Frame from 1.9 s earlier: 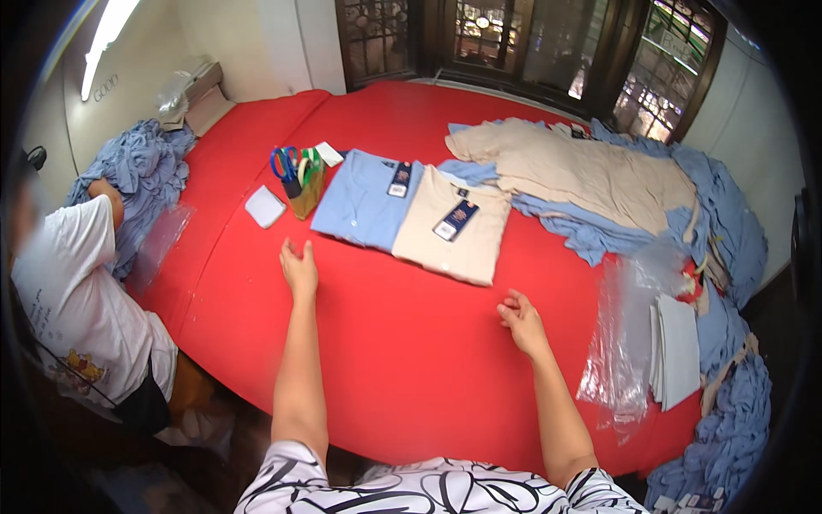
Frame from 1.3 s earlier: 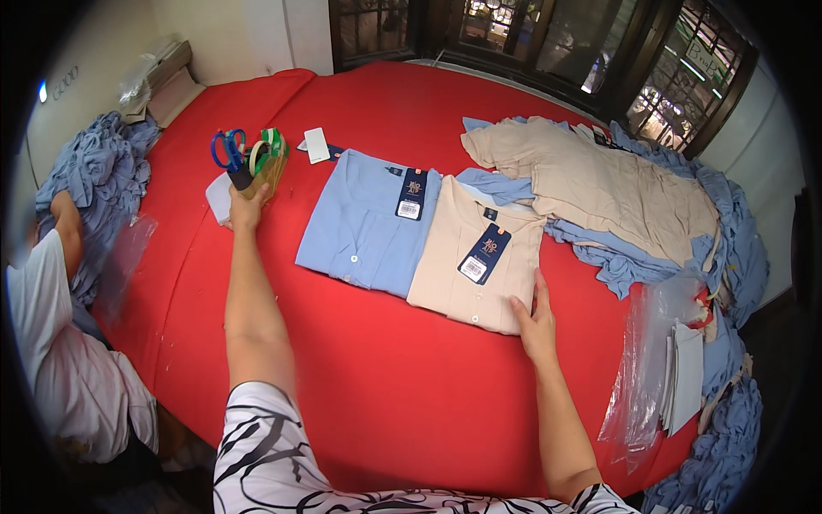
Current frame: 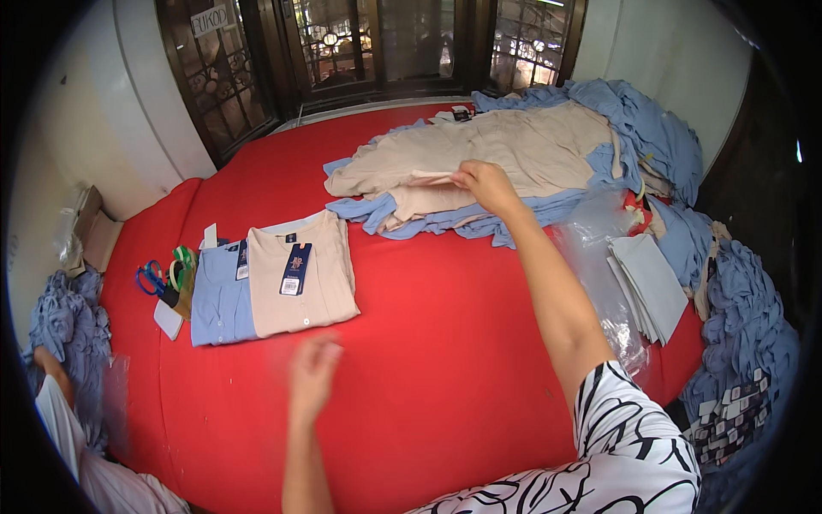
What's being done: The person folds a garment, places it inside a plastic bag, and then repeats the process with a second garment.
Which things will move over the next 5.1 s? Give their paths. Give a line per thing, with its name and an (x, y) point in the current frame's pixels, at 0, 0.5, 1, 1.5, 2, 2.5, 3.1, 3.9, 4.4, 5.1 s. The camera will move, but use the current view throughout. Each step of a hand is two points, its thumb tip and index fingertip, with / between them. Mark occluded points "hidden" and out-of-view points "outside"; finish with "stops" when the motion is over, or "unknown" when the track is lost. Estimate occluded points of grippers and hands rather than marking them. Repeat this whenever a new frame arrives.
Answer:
beige long-sleeved shirt with hang tag: (475, 152) (426, 410) (420, 435) (396, 388) (507, 510) (469, 337) (483, 345) (479, 380) (499, 368) (499, 368)
thin cardboard sheet: (650, 283) (650, 283) (650, 283) (650, 283) (650, 283) (650, 283) (650, 283) (650, 283) (640, 276) (557, 333)
left hand: (333, 347)/(333, 337) (352, 396)/(345, 374) (346, 456)/(329, 447) outside unknown
right hand: (455, 177)/(462, 180) (495, 392)/(491, 370) (452, 410)/(435, 406) (696, 299)/(704, 276) unknown

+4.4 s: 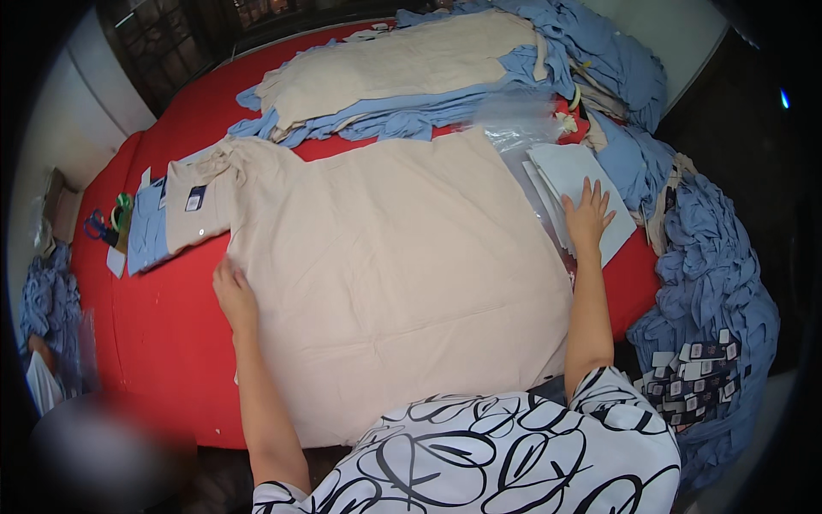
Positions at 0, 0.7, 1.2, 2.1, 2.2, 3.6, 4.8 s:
beige long-sleeved shirt with hang tag: (398, 276) (398, 276) (376, 254) (347, 284) (333, 285) (378, 317) (396, 326)
thin cardboard sheet: (581, 195) (363, 252) (287, 307) (310, 317) stops
left hand: (240, 269)/(232, 258) (215, 292)/(205, 294) (242, 371)/(238, 368) (299, 314)/(256, 297) (300, 313)/(257, 296) (267, 323)/(260, 300) unknown
right hand: (565, 201)/(587, 180) (465, 208)/(453, 188) (265, 261)/(261, 249) (269, 225)/(264, 222) (263, 230)/(260, 228) (522, 186)/(516, 175) (500, 273)/(499, 275)

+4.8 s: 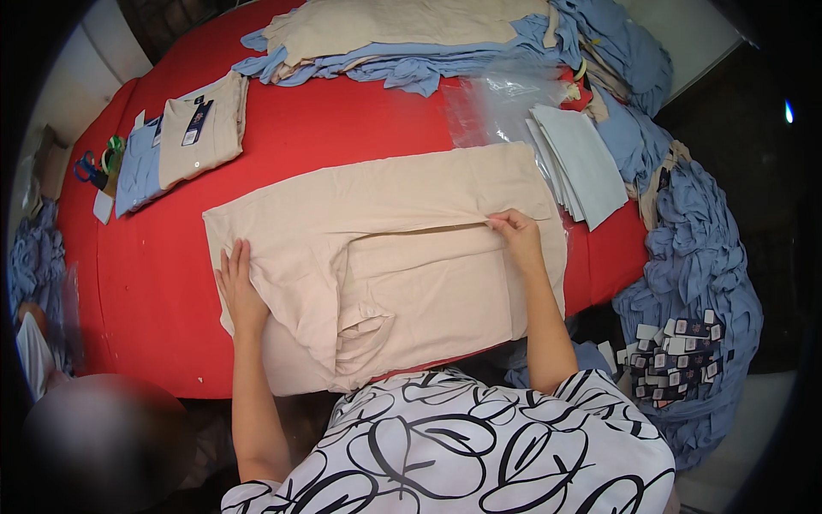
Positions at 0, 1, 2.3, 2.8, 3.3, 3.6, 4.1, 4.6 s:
beige long-sleeved shirt with hang tag: (392, 263) (380, 272) (362, 283) (364, 274) (362, 276) (340, 244) (359, 228) (352, 228)
right hand: (496, 219)/(495, 221) (496, 213)/(491, 216) (350, 361)/(343, 350) (406, 211)/(410, 196) (356, 390)/(344, 383) (314, 192)/(316, 168) (538, 232)/(538, 229) (495, 197)/(508, 182)

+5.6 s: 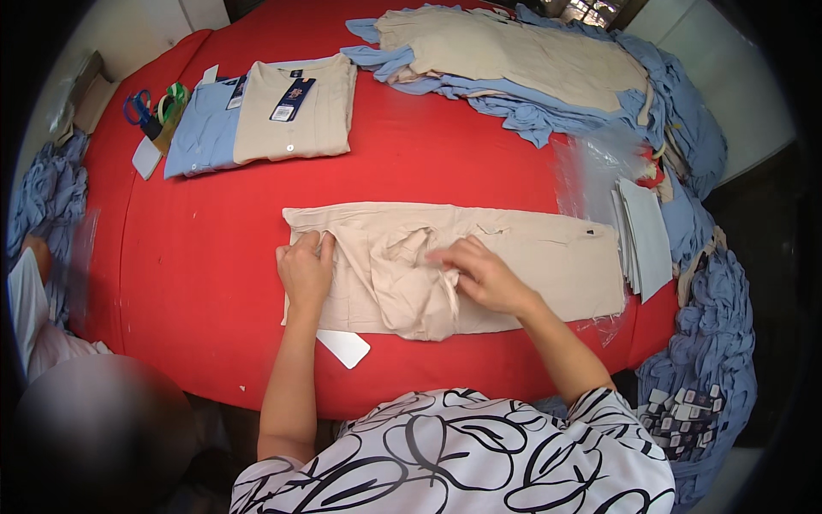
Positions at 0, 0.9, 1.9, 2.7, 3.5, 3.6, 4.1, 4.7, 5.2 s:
beige long-sleeved shirt with hang tag: (443, 267) (464, 272) (457, 267) (420, 262) (411, 275) (382, 277) (400, 292) (430, 273) (441, 277)
left hand: (330, 236)/(319, 251) (311, 231)/(306, 222) (458, 292)/(467, 261) (484, 286)/(471, 278) (490, 274)/(477, 251) (404, 253)/(398, 240) (352, 311)/(333, 309) (373, 303)/(359, 293) (390, 323)/(384, 314)
right hand: (447, 283)/(436, 269) (513, 257)/(514, 231) (599, 258)/(609, 251) (535, 262)/(536, 251) (519, 280)/(509, 259) (463, 298)/(445, 272) (421, 266)/(436, 225) (470, 276)/(479, 248) (496, 315)/(500, 306)

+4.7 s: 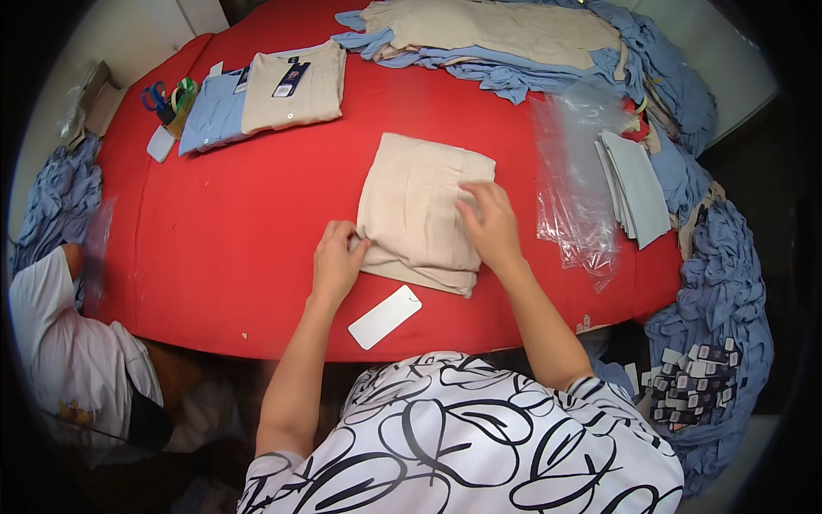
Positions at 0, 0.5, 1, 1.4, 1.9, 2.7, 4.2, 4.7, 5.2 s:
beige long-sleeved shirt with hang tag: (421, 212) (433, 219) (429, 223) (426, 221) (425, 224) (425, 222) (432, 242) stops
left hand: (370, 243)/(357, 235) (385, 262)/(380, 255) (387, 271)/(384, 264) (398, 289)/(387, 276) (400, 292)/(388, 279) (417, 295)/(403, 288) (377, 178)/(379, 165) stops
right hand: (458, 213)/(466, 187) (490, 258)/(494, 250) (483, 262)/(491, 266) (483, 264)/(491, 268) (480, 262)/(490, 265) (475, 274)/(494, 264) (479, 181)/(489, 169) (443, 223)/(452, 212) (537, 176)/(543, 167)

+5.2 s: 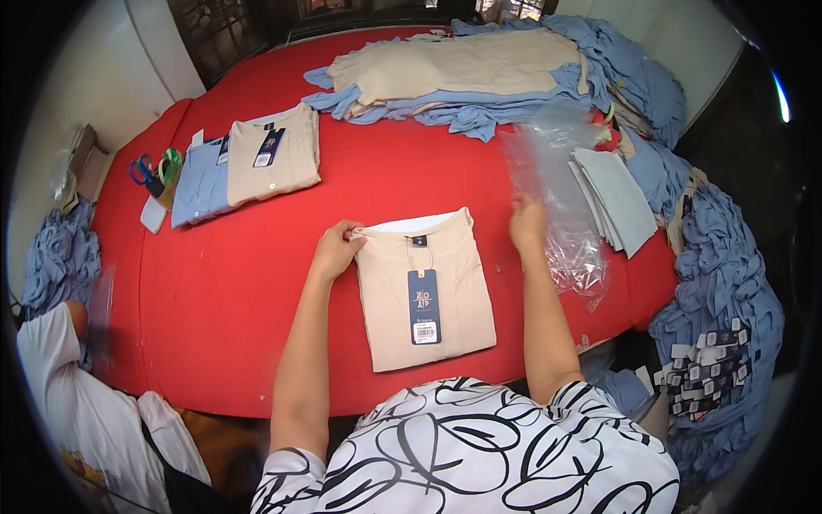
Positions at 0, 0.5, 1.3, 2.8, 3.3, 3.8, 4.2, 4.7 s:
clear plastic bag: (559, 212) (559, 212) (560, 213) (553, 300) (572, 353) (505, 423) (444, 406) (418, 416)
left hand: (362, 240)/(359, 228) (497, 257)/(488, 251) (536, 247)/(521, 249) (513, 267)/(510, 226) (592, 419)/(605, 354) (469, 399)/(488, 389) (404, 393)/(397, 388) (363, 408)/(362, 410)
right hand: (514, 210)/(518, 199) (571, 202)/(576, 197) (533, 221)/(526, 210) (554, 257)/(553, 254) (613, 344)/(626, 292) (557, 402)/(563, 363) (496, 372)/(502, 354) (502, 374)/(485, 356)

